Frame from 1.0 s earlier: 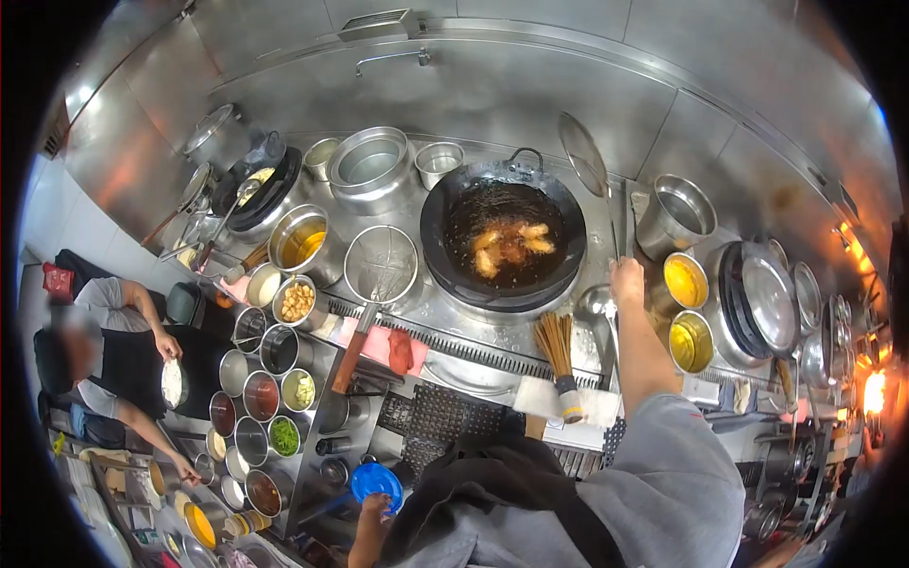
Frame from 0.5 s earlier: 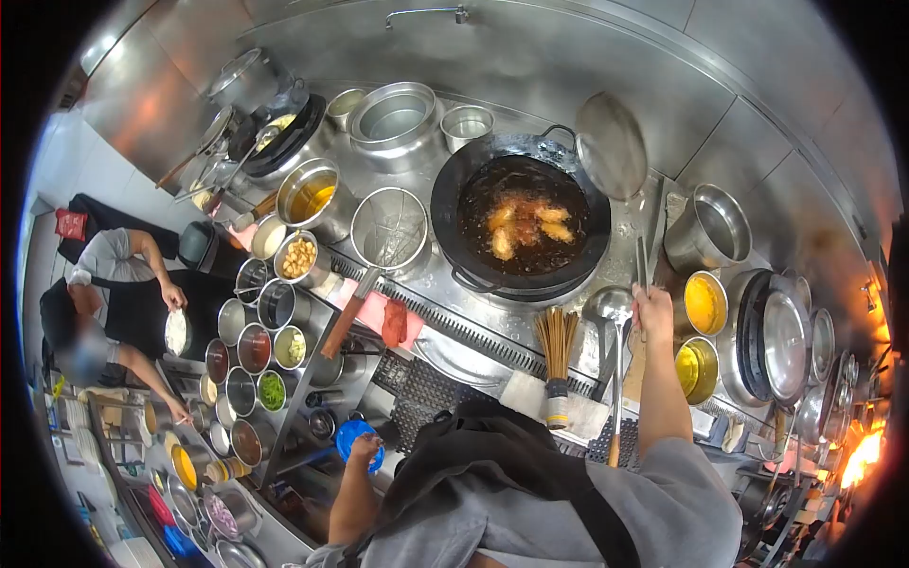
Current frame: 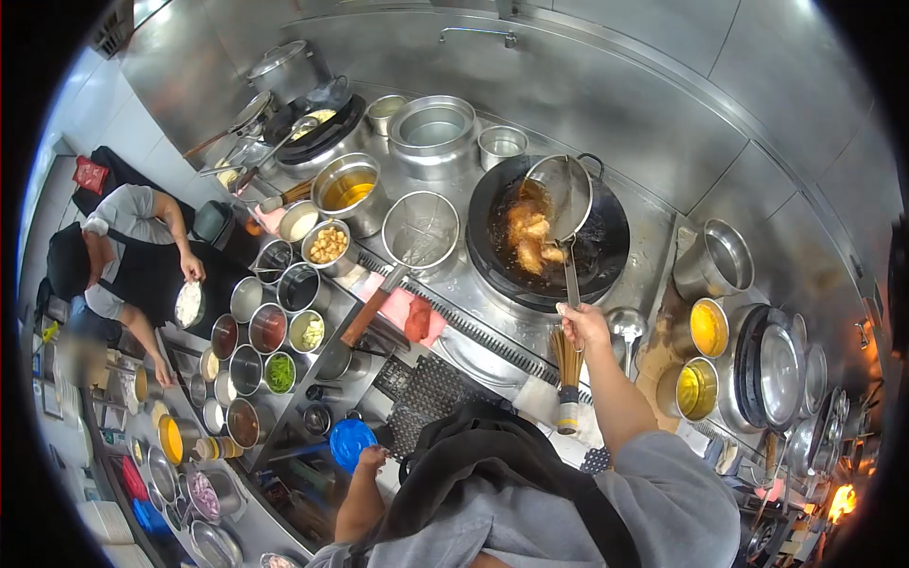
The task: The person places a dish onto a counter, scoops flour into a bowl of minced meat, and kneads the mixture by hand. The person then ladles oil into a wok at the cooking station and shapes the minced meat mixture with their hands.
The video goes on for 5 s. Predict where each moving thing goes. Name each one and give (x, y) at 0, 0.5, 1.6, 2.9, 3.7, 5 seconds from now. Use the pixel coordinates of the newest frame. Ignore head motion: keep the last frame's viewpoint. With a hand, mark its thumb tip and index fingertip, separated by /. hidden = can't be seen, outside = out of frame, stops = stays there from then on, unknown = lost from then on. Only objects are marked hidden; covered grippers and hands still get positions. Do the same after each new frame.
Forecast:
long-handled mesh skimmer: (558, 207) (606, 212) (568, 260) (555, 270) stops
left hand: (387, 460)/(389, 452) (379, 466)/(386, 461) (373, 452)/(376, 449) (373, 466)/(367, 462) (285, 567)/outside (279, 557)/(267, 554)
right hand: (560, 307)/(567, 314) (614, 345)/(614, 345) (580, 366)/(602, 360) (328, 488)/(299, 477) (274, 545)/(272, 535) (272, 545)/(280, 541)

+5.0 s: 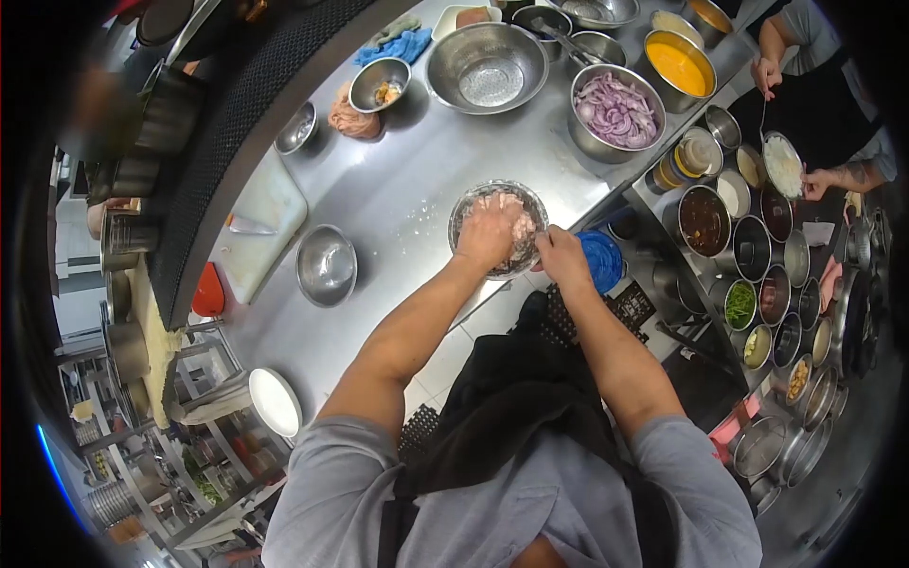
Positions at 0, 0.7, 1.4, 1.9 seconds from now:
flour-dusted steel bowl: (498, 229) (512, 233) (610, 295) (746, 463)
lump of minced meat: (503, 226) (516, 243) (770, 422) (773, 482)
left hand: (514, 230)/(516, 205) (499, 250)/(502, 211) (630, 297)/(640, 271) (770, 461)/(778, 452)
right hand: (542, 231)/(545, 240) (551, 235)/(552, 246) (652, 329)/(642, 332) (731, 483)/(727, 477)

